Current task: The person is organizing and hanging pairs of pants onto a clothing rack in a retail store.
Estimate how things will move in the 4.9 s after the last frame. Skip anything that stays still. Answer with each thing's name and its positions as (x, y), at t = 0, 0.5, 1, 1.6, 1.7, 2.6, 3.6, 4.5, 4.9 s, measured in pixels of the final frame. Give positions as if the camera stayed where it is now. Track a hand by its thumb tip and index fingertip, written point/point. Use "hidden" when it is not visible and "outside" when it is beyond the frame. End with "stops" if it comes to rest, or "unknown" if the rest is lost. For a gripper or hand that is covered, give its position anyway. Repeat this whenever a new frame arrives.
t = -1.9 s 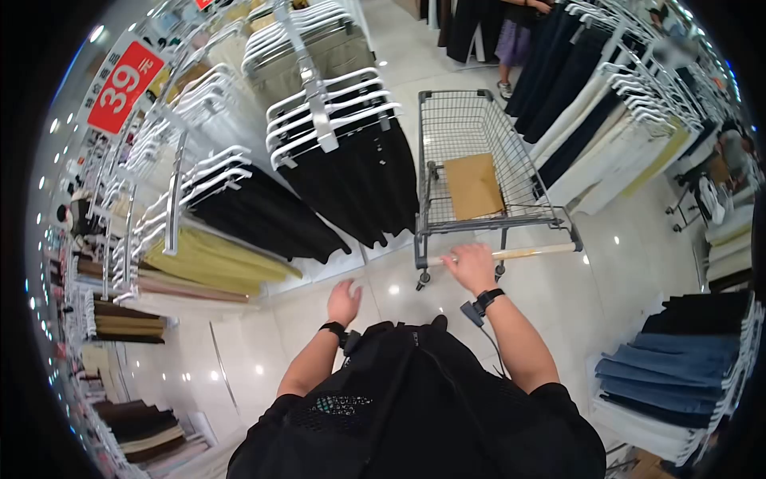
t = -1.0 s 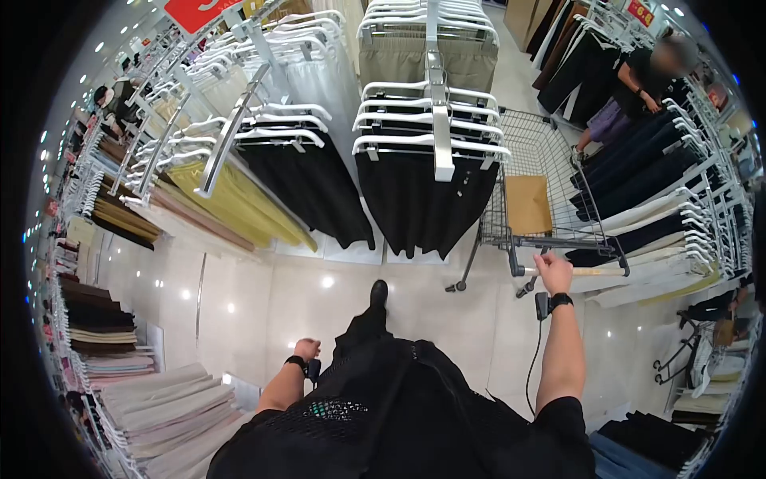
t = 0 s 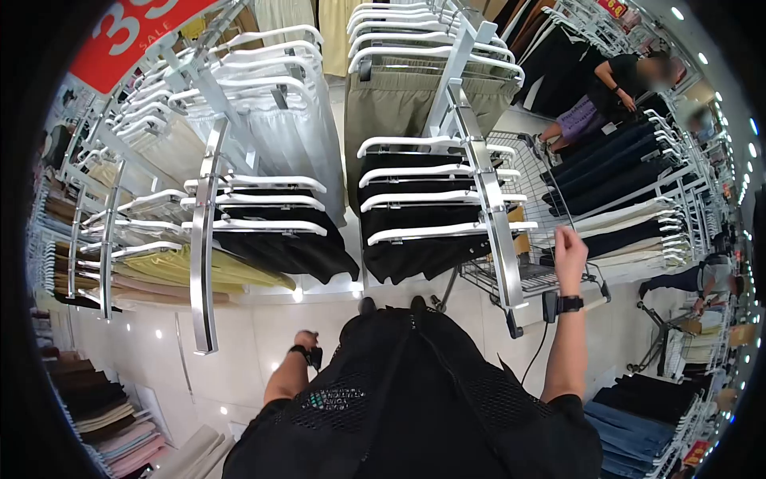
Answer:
black pants on white hanger: (431, 186) (431, 186) (424, 203) (425, 214) (425, 214) (425, 214) (416, 185) (419, 186) (417, 178)
black pants on white hanger: (425, 158) (425, 158) (421, 191) (425, 203) (423, 205) (412, 171) (413, 152) stops
left hand: (318, 332)/(316, 339) (334, 326)/(336, 330) (333, 350)/(333, 353) (340, 335)/(340, 338) (339, 342)/(339, 346) (338, 347)/(340, 353) (339, 343)/(342, 347) (341, 338)/(342, 342) (340, 343)/(343, 350)
right hand: (558, 234)/(558, 230) (466, 135)/(464, 108) (506, 189)/(498, 180) (502, 193)/(498, 180) (498, 191)/(495, 179) (481, 114)/(481, 112) (474, 117)/(474, 122) (490, 147)/(491, 144) (500, 203)/(497, 191)

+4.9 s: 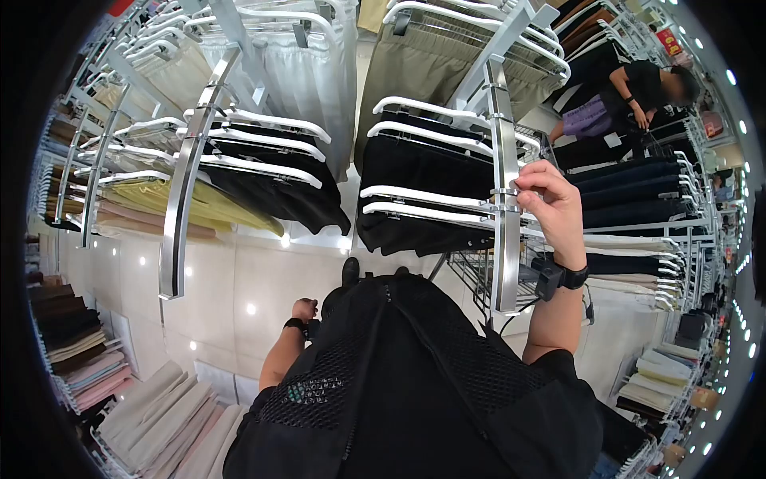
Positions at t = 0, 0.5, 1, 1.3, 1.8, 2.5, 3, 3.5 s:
black pants on white hanger: (429, 231) (429, 231) (430, 224) (431, 231) (433, 222) (452, 216) stops
black pants on white hanger: (431, 204) (433, 182) stops
left hand: (316, 301)/(317, 308) (321, 292)/(322, 297) (319, 305)/(316, 310) (319, 293)/(320, 299) (320, 295)/(320, 302) (314, 277)/(311, 283) (299, 294)/(298, 302) (227, 247)/(235, 250)
right hand: (517, 198)/(517, 184) (515, 151)/(515, 148) (512, 230)/(518, 217) (514, 235)/(517, 223) (519, 205)/(522, 196) (467, 301)/(477, 278) (484, 282)/(494, 264) (488, 292)/(490, 285)

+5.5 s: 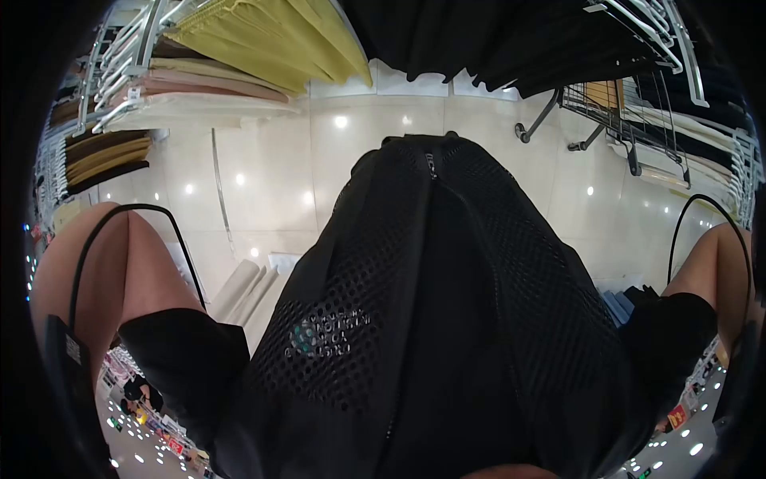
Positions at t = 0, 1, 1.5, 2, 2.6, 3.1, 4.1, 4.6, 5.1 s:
black shorts on white hanger: (431, 36) (431, 36) (431, 36) (431, 36) (431, 36) (431, 36) outside outside outside

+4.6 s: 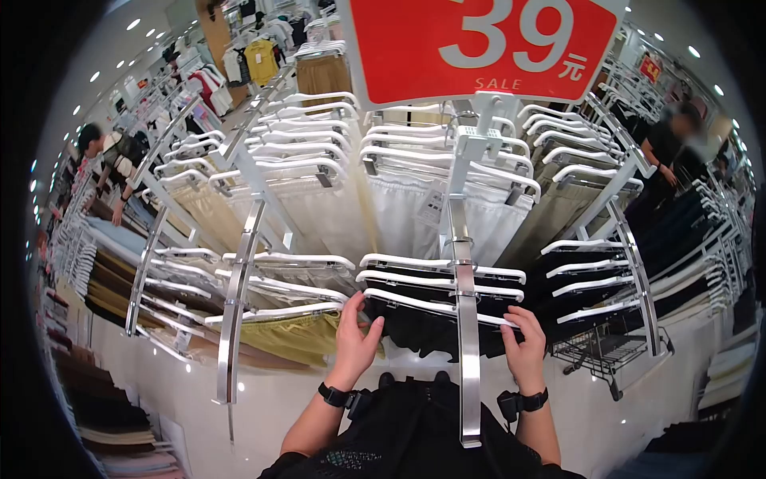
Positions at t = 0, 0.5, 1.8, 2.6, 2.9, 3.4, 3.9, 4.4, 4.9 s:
black shorts on white hanger: (436, 326) (436, 333) (437, 364) (440, 357) (438, 359) (442, 355) (439, 354) (440, 345) (430, 328)
black shorts on white hanger: (439, 291) (439, 291) (430, 309) (435, 335) (436, 336) (435, 308) (428, 286) stops
black shorts on white hanger: (440, 272) (440, 272) (440, 272) (434, 286) (430, 265) stops
left hand: (379, 320)/(364, 294) (377, 320)/(367, 300) (409, 368)/(410, 357) (385, 363)/(386, 354) (384, 359)/(386, 351) (388, 364)/(390, 356) (384, 367)/(384, 359) (382, 359)/(381, 346) (339, 350)/(336, 335)
right hand: (505, 327)/(508, 317) (508, 329)/(511, 318) (470, 314)/(470, 287) (467, 260)/(470, 226) (473, 319)/(469, 278) (469, 261)/(472, 255) (475, 343)/(475, 328) (473, 304)/(474, 295) (456, 365)/(458, 355)

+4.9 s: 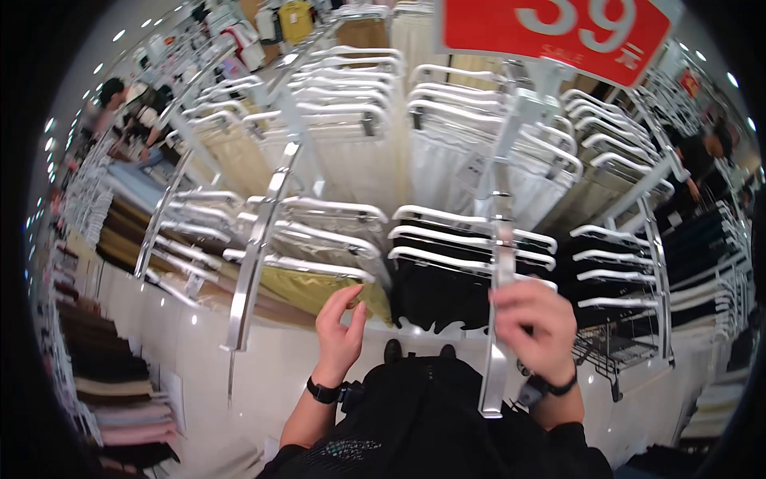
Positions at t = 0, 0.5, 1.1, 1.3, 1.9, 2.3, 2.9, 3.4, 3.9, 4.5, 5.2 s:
yellow-green shorts on white hanger: (311, 290) (322, 282) (316, 285) (313, 286) (292, 293) (301, 316) (298, 346) (298, 359) (305, 363) (285, 352) (287, 338)
left hand: (373, 299)/(372, 283) (322, 283)/(311, 262) (277, 267)/(262, 248) (253, 254)/(245, 235) (236, 318)/(251, 271) (246, 339)/(239, 308) (236, 313)/(237, 312) (233, 309)/(239, 311) (231, 308)/(239, 313) (237, 317)/(238, 323) (243, 330)/(241, 330)
right hand: (503, 326)/(509, 314) (454, 371)/(458, 360) (487, 354)/(492, 342) (491, 349)/(495, 336) (493, 349)/(497, 332) (489, 338)/(492, 328) (489, 342)/(489, 331) (492, 348)/(488, 340) (486, 357)/(485, 348) (561, 347)/(559, 341) (419, 349)/(419, 347)

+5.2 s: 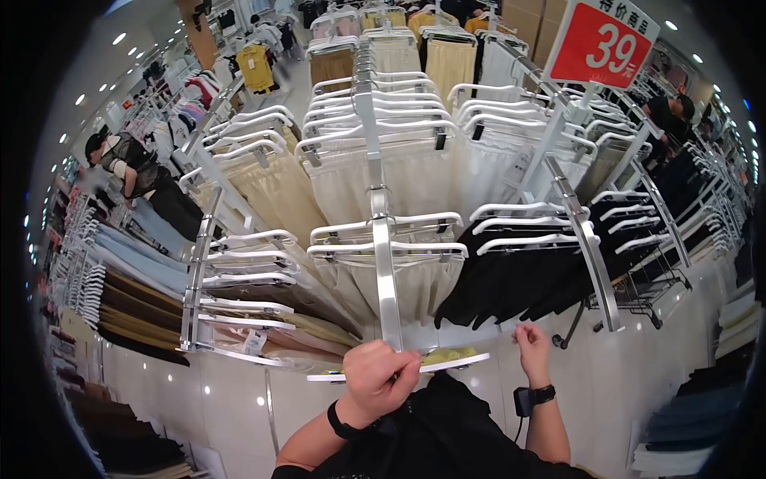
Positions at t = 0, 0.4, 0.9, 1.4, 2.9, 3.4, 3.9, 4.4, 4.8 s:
black shorts on white hanger: (527, 281) (527, 281) (527, 281) (532, 264) (548, 276) (544, 275) (547, 268) (529, 271) (529, 271)
black shorts on white hanger: (527, 234) (527, 234) (527, 234) (527, 234) (548, 244) (528, 252) stops
yellow-green shorts on white hanger: (419, 362) (426, 343) (454, 307) (465, 298) (463, 313) (458, 312) (443, 315) (433, 327) (425, 334)
left hand: (417, 358)/(414, 360) (423, 359)/(420, 355) (430, 344)/(420, 342) (427, 338)/(424, 336) (413, 345)/(404, 346) (416, 346)/(405, 347) (416, 345)/(410, 344) stops
right hand: (517, 329)/(515, 328) (453, 259)/(455, 240) (447, 284)/(440, 268) (509, 235)/(517, 213) (518, 270)/(524, 241) (516, 272)/(529, 265) (514, 279)/(523, 269) (441, 282)/(431, 251) (429, 262)/(423, 249)

